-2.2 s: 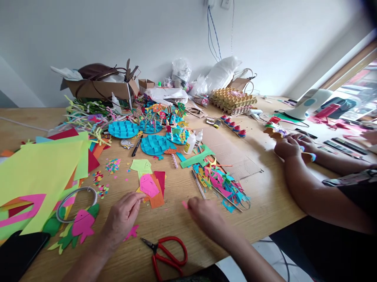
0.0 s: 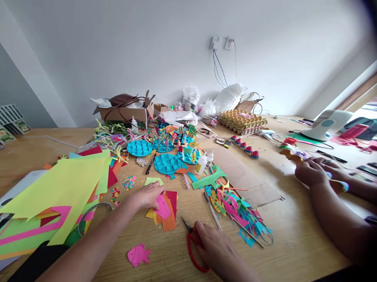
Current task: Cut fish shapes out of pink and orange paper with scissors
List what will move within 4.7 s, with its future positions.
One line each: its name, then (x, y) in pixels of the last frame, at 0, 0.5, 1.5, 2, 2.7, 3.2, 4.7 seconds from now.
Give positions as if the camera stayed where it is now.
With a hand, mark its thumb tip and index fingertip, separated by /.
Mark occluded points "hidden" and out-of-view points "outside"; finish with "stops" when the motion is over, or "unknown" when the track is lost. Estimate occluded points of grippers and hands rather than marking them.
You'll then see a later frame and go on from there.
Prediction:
red-handled scissors: (194, 240) (193, 238) (201, 227) (215, 214) (198, 211) (194, 212) (211, 197)
pink paper with a drawn fish outline: (163, 207) (164, 207) (165, 200) (172, 204) (182, 212) (179, 216) (175, 192)
cut-out pink paper fish: (138, 255) (138, 255) (138, 255) (138, 255) (138, 255) (141, 255) (111, 239)
left hand: (156, 209)/(163, 197) (157, 210)/(163, 197) (158, 196)/(159, 199) (162, 201)/(162, 204) (138, 246)/(149, 239) (132, 260)/(142, 257) (176, 194)/(174, 200)
right hand: (202, 239)/(197, 237) (203, 240)/(196, 236) (200, 233)/(200, 233) (207, 211)/(204, 205) (188, 208)/(192, 199) (185, 213)/(189, 202) (198, 190)/(198, 182)

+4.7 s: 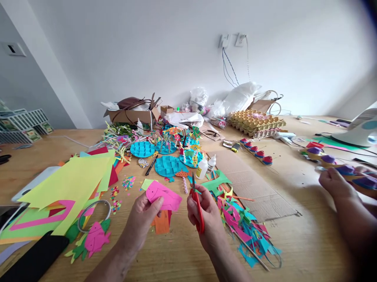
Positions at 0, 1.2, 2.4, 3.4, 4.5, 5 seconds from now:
red-handled scissors: (197, 206) (172, 223) (180, 209) (167, 233) (169, 237) (170, 241)
pink paper with a drawn fish outline: (163, 197) (146, 208) (139, 200) (138, 201) (139, 203) (141, 203)
left hand: (164, 198)/(162, 205) (160, 209)/(160, 202) (156, 202)/(153, 211) (154, 196)/(156, 201) (153, 201)/(157, 206) (157, 204)/(159, 206)
right hand: (187, 196)/(190, 188) (168, 219)/(174, 223) (165, 205)/(169, 210) (158, 225)/(164, 244) (160, 230)/(170, 248) (162, 234)/(173, 250)

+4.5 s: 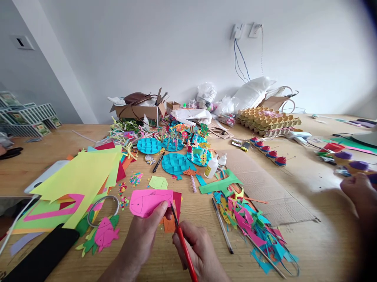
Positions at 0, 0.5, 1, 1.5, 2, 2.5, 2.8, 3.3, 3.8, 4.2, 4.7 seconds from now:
red-handled scissors: (182, 239) (183, 243) (183, 243) (184, 244) (189, 249) (192, 247) (195, 248) (197, 246) (200, 250) (198, 252) (199, 258)
pink paper with a drawn fish outline: (151, 202) (153, 202) (153, 201) (154, 202) (154, 212) (157, 218) (159, 227) (168, 227) (176, 231) (174, 235) (176, 239)
left hand: (166, 201)/(169, 206) (170, 204)/(172, 206) (168, 206)/(171, 208) (169, 208)/(172, 210) (153, 207)/(159, 207) (170, 212)/(157, 228) (174, 211)/(166, 218) (180, 203)/(173, 217) (186, 208)/(177, 222) (185, 210)/(179, 221) (186, 211)/(179, 222)
right hand: (172, 231)/(183, 250) (175, 236)/(187, 253) (174, 237)/(187, 254) (175, 238)/(188, 253) (179, 243)/(194, 255) (182, 242)/(197, 257) (182, 241)/(193, 258) (186, 237)/(189, 256) (190, 236)/(184, 258) (190, 239)/(181, 261) (185, 237)/(181, 261)

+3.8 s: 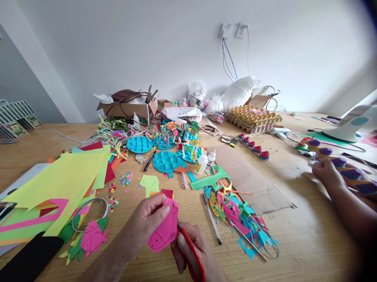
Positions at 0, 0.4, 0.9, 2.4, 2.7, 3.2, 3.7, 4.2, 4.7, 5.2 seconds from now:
red-handled scissors: (188, 244) (187, 246) (188, 252) (187, 250) (187, 250) (187, 251) (186, 250) (189, 252) stops
pink paper with a drawn fish outline: (164, 228) (163, 232) (164, 236) (166, 237) (165, 238) (163, 243) (159, 245) (154, 246) stops
left hand: (175, 204)/(166, 218) (174, 206)/(168, 218) (175, 208)/(168, 219) (176, 206)/(168, 220) (176, 208)/(167, 221) (176, 212)/(165, 224) (174, 215)/(164, 226) (172, 222)/(161, 228) (172, 226)/(162, 229) (172, 226)/(161, 230)
right hand: (178, 232)/(173, 253) (178, 234)/(171, 256) (174, 233)/(170, 256) (173, 232)/(176, 254) (174, 233)/(178, 256) (173, 237)/(180, 260) (176, 239)/(183, 261) (177, 246)/(194, 262) (179, 250)/(194, 264) (179, 250)/(196, 264)

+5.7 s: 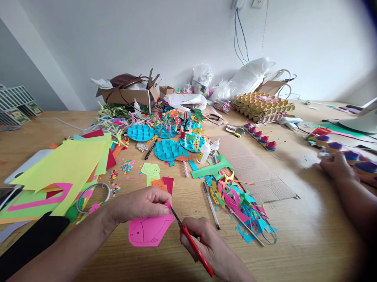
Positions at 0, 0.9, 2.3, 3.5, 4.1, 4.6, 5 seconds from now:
red-handled scissors: (190, 237) (190, 238) (182, 226) (183, 229) (184, 230) (185, 232) (185, 233)
pink paper with a drawn fish outline: (150, 228) (150, 224) (152, 191) (154, 188) stops
left hand: (170, 212)/(160, 215) (169, 211)/(160, 213) (168, 192)/(165, 194) (169, 193)/(170, 199) (169, 194)/(170, 203) (169, 195)/(169, 202) (168, 198)/(168, 208)
right hand: (178, 234)/(194, 249) (179, 232)/(196, 247) (173, 212)/(174, 229) (171, 218)/(181, 235) (173, 220)/(179, 237) (172, 222)/(186, 239) (174, 224)/(187, 241)

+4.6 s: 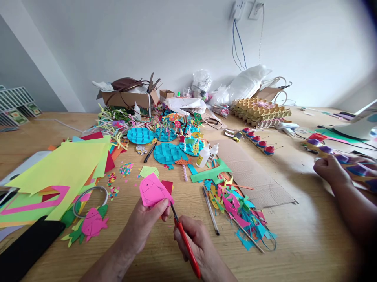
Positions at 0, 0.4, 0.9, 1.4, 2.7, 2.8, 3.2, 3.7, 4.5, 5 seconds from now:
pink paper with a drawn fish outline: (155, 191) (155, 192) (155, 193) (156, 193) (161, 192) stops
left hand: (168, 200)/(168, 207) (167, 202)/(167, 213) (166, 204)/(163, 214) stops

